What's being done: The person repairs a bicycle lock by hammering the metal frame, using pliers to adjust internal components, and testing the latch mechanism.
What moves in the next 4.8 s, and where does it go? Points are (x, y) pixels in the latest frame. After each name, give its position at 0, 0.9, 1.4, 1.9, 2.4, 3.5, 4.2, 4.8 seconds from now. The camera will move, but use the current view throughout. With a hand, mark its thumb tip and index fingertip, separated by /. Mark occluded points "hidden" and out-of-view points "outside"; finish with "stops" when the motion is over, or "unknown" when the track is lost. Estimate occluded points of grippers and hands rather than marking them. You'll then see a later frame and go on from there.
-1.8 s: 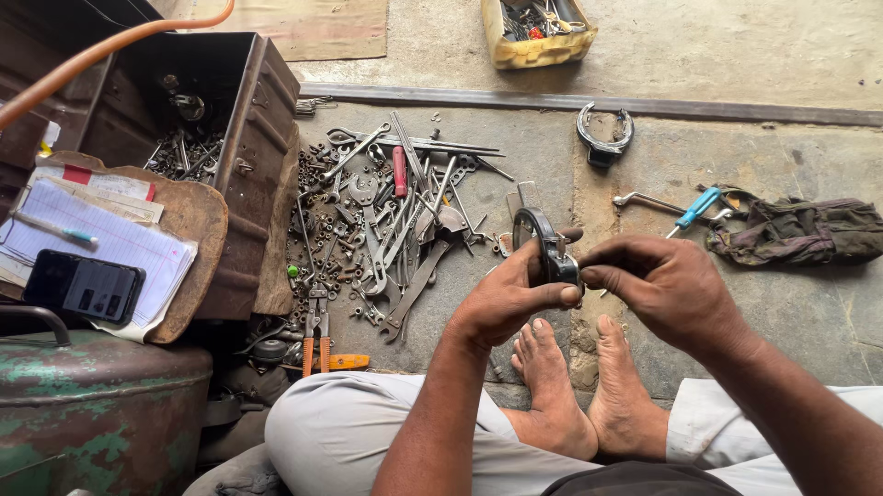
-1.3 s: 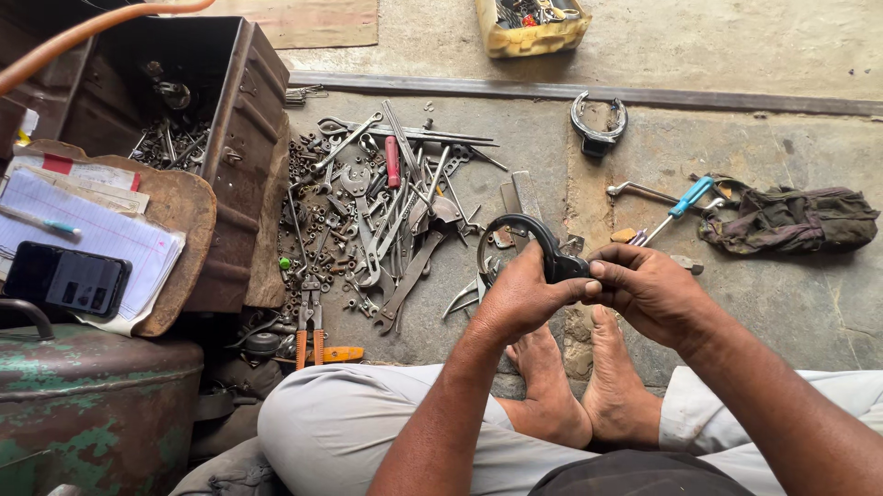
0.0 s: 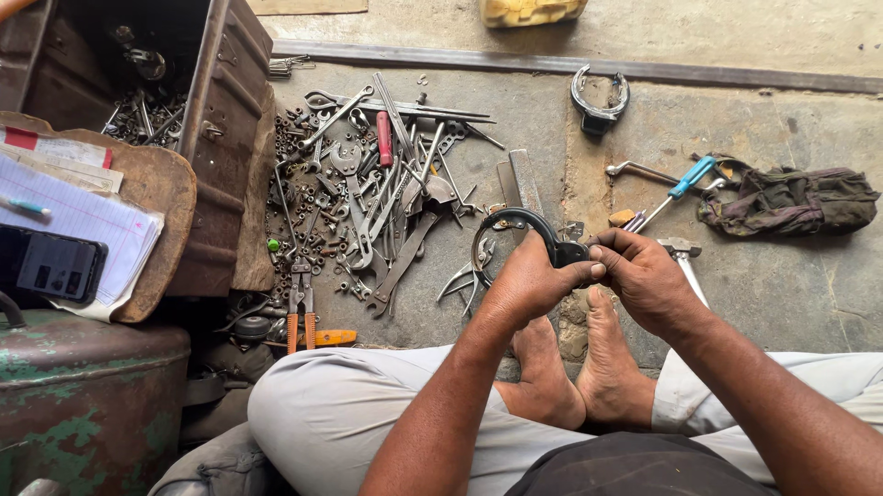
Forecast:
black ring-shaped bicycle lock: (527, 236) (527, 237) (528, 240) (528, 242) (526, 245) (511, 253) (506, 254) (507, 263)
left hand: (599, 271)/(551, 254) (599, 275)/(555, 259) (601, 275)/(555, 258) (598, 279)/(552, 262) (598, 277)/(557, 265) (568, 272)/(540, 270) (557, 273)/(522, 269) (545, 282)/(519, 277)
right hand: (595, 249)/(584, 250) (596, 251)/(588, 251) (597, 255)/(586, 255) (593, 255)/(585, 260) (594, 259)/(585, 258) (566, 261)/(555, 266) (560, 269)/(550, 274) (558, 268)/(549, 275)

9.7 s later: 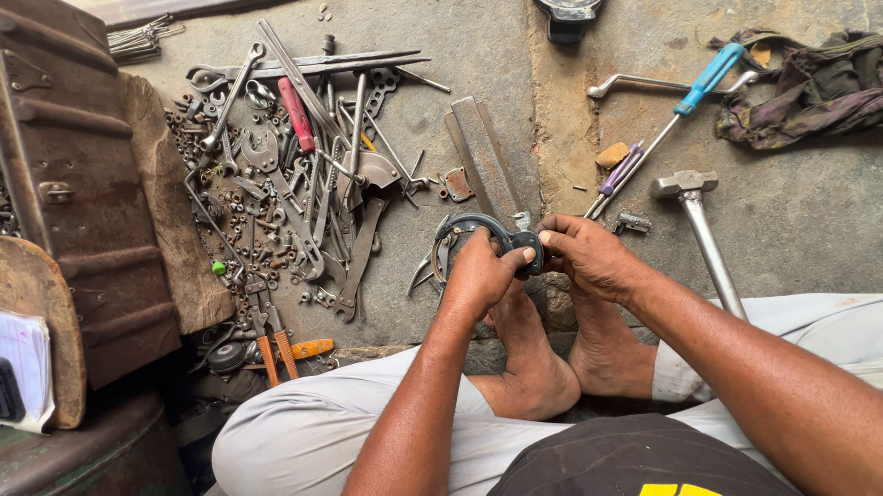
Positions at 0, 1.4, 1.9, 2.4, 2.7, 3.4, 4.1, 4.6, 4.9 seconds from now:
right hand: (542, 233)/(532, 240) (543, 231)/(537, 238) (546, 226)/(538, 235) (546, 224)/(535, 231) (544, 225)/(535, 232) (546, 226)/(534, 228) (544, 223)/(534, 227) (544, 219)/(532, 224) (536, 229)/(529, 221)

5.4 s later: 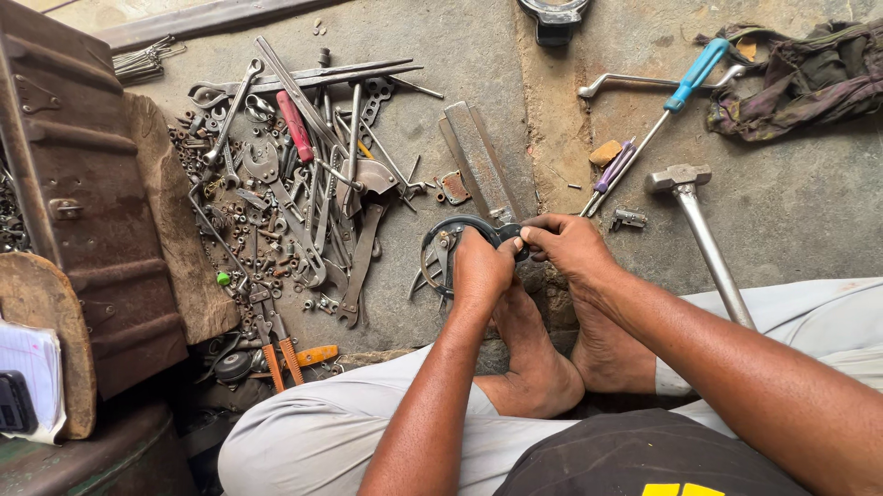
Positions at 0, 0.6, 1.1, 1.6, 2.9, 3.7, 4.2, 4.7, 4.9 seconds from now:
steel-handled hammer: (695, 220) (695, 220) (693, 219) (574, 255) (558, 273) (564, 266) (558, 258) (690, 215) (706, 222)
right hand: (524, 232)/(519, 227) (523, 224)/(523, 224) (662, 197)/(708, 184) (569, 258)/(568, 222) (556, 271)/(547, 236) (552, 263)/(554, 232) (549, 256)/(552, 229) (658, 197)/(663, 195) (681, 195)/(684, 205)

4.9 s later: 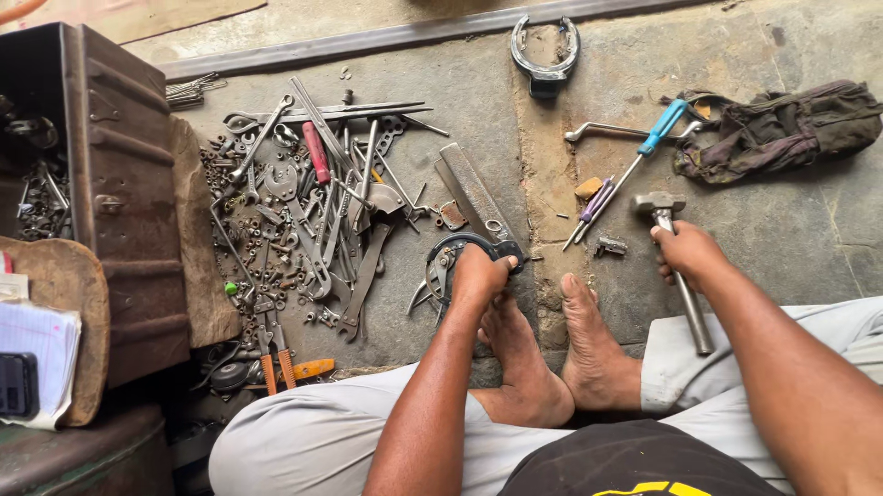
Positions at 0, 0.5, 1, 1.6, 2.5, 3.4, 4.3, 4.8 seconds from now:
black ring-shaped bicycle lock: (472, 255) (467, 258) (444, 279) (439, 223) hidden (493, 258) stops
left hand: (515, 261)/(484, 258) (511, 258)/(488, 256) (497, 233)/(472, 233) (404, 257)/(388, 266) (340, 280)/(331, 294) (540, 260)/(511, 257) stops
right hand: (652, 229)/(655, 239) (621, 211)/(640, 196) (351, 264)/(339, 246) (293, 286)/(263, 287) (288, 258)/(277, 256) (557, 209)/(553, 198) (548, 251)/(546, 236) (547, 252)/(545, 235)

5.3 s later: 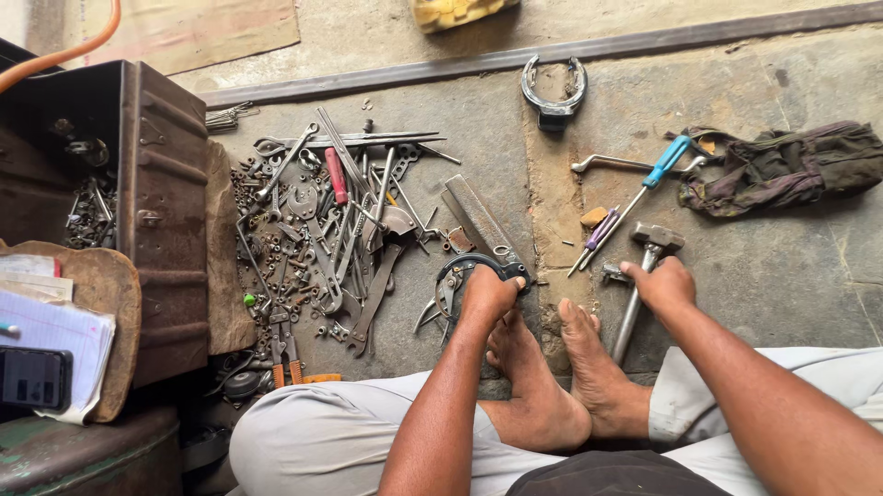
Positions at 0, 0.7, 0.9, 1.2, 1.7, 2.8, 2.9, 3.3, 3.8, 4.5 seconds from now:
black ring-shaped bicycle lock: (480, 276) (477, 272) (476, 273) (479, 270) (478, 274) (478, 273) (477, 272) (480, 277) (486, 290) (529, 296)
steel-handled hammer: (644, 271) (563, 283) (555, 284) (575, 276) (561, 261) (576, 285) (574, 277) (620, 279) (660, 275) (660, 275)
left hand: (523, 281)/(496, 278) (522, 280)/(500, 277) (520, 278)/(503, 278) (522, 280)/(501, 279) (519, 280)/(500, 279) (519, 281)/(500, 280) (519, 280)/(500, 283) (521, 282)/(499, 280) (500, 264)/(518, 275) (534, 304)/(526, 287)
right hand: (626, 268)/(664, 273) (551, 291)/(559, 278) (548, 291)/(552, 278) (555, 275)/(569, 265) (549, 262)/(555, 249) (556, 280)/(569, 275) (556, 276)/(569, 267) (592, 267)/(601, 271) (602, 257)/(617, 241) (536, 331)/(550, 307)

